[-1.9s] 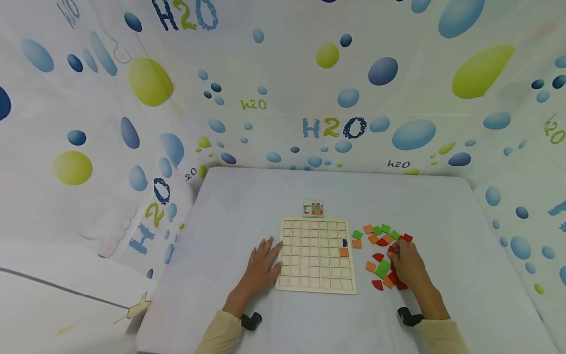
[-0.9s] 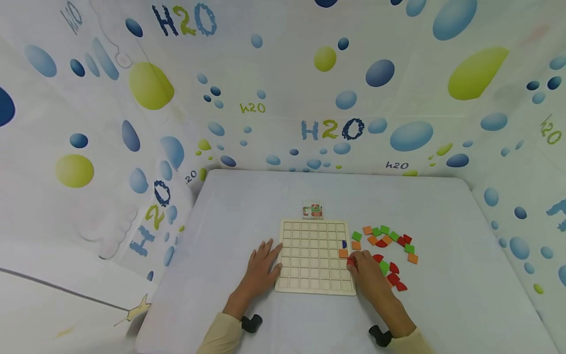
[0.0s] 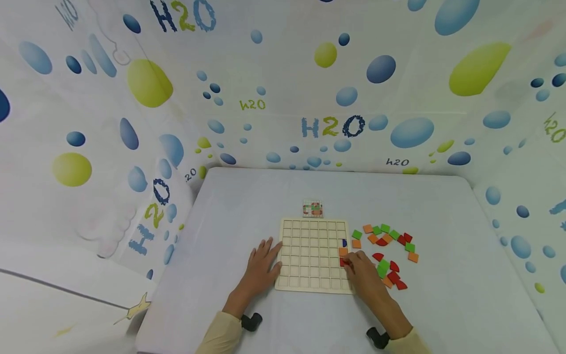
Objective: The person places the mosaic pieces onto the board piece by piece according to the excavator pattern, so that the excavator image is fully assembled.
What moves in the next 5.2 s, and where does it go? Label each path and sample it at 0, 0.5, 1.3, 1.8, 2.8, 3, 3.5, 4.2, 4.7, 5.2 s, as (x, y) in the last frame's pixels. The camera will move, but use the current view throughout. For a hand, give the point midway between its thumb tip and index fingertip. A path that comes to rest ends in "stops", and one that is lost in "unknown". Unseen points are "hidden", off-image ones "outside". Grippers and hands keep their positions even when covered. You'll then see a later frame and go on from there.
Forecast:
red quarter-circle tile: (402, 240) (402, 240) (402, 240) (402, 240) (402, 240) (402, 240) (394, 244) (391, 244) (383, 247) (384, 247)
right hand: (336, 264) (335, 266) (394, 244) (398, 244) (401, 247) (398, 244) (389, 250) (387, 252) (379, 246) (376, 249)

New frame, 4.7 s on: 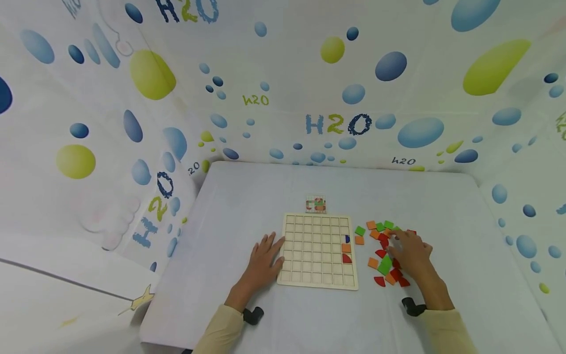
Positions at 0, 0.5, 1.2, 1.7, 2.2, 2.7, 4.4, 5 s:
red quarter-circle tile: (386, 244) (386, 244) (363, 254) (349, 267) stops
right hand: (381, 243) (378, 246) (353, 257) (340, 268) (342, 268) (340, 268) (387, 231) (371, 241)

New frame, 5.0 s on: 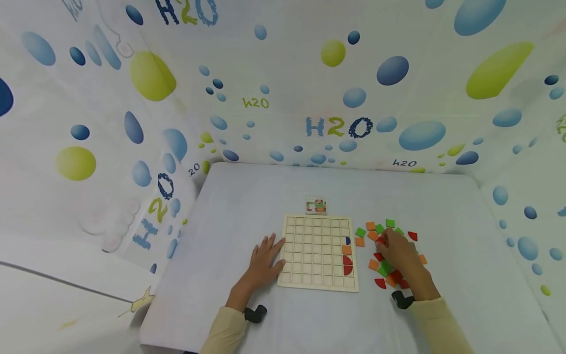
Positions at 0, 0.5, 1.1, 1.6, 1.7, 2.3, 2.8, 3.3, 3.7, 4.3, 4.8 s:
red quarter-circle tile: (381, 240) (378, 243) (379, 240) (379, 240) (379, 240) (363, 235) (338, 231) stops
right hand: (371, 243) (372, 243) (371, 242) (371, 242) (370, 242) (354, 236) (330, 233) (327, 234) (326, 233) (330, 233) (382, 220)

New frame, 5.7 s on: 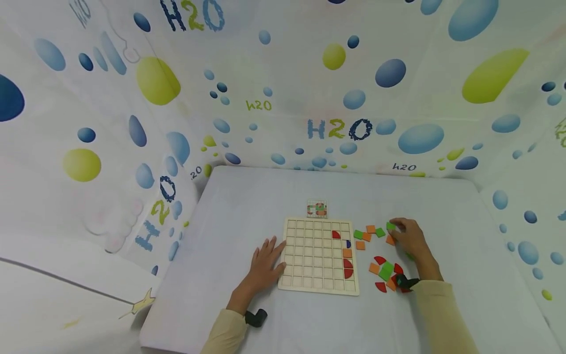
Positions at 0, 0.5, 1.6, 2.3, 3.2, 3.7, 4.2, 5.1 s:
green square tile: (391, 226) (391, 226) (340, 244) stops
green square tile: (379, 232) (379, 232) (379, 232) (379, 232) (378, 233) (378, 233) (378, 233) (351, 245)
right hand: (384, 227) (382, 226) (334, 245) (330, 246) (347, 235) (370, 233) (372, 232) (343, 246)

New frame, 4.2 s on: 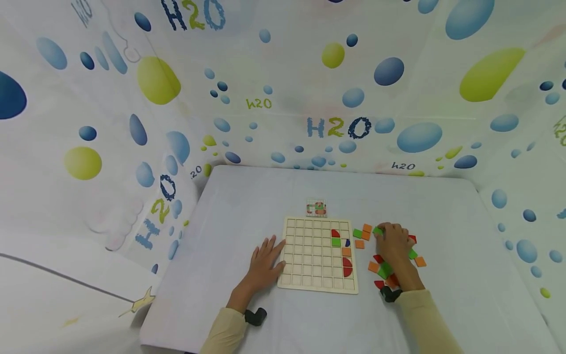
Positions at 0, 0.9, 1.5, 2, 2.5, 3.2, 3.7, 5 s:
green square tile: (378, 231) (350, 244) (336, 250) stops
orange square tile: (366, 236) (366, 236) (366, 236) (366, 236) (365, 234) (365, 237) (365, 237) (343, 259)
right hand: (371, 231) (342, 244) (329, 255) (328, 254) (354, 236) (357, 236) (358, 235) (335, 258)

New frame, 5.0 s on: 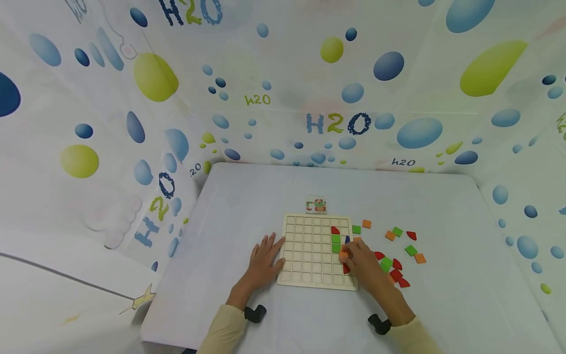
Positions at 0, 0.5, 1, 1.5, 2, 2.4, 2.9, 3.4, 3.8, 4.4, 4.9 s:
orange square tile: (367, 224) (367, 224) (367, 224) (367, 224) (367, 224) (367, 224) (367, 225) (366, 227) (368, 233) (354, 251) (341, 266)
right hand: (334, 254) (328, 261) (328, 262) (328, 261) (356, 223) (363, 222) (359, 224) (359, 225) (360, 233) (346, 250) (332, 266)

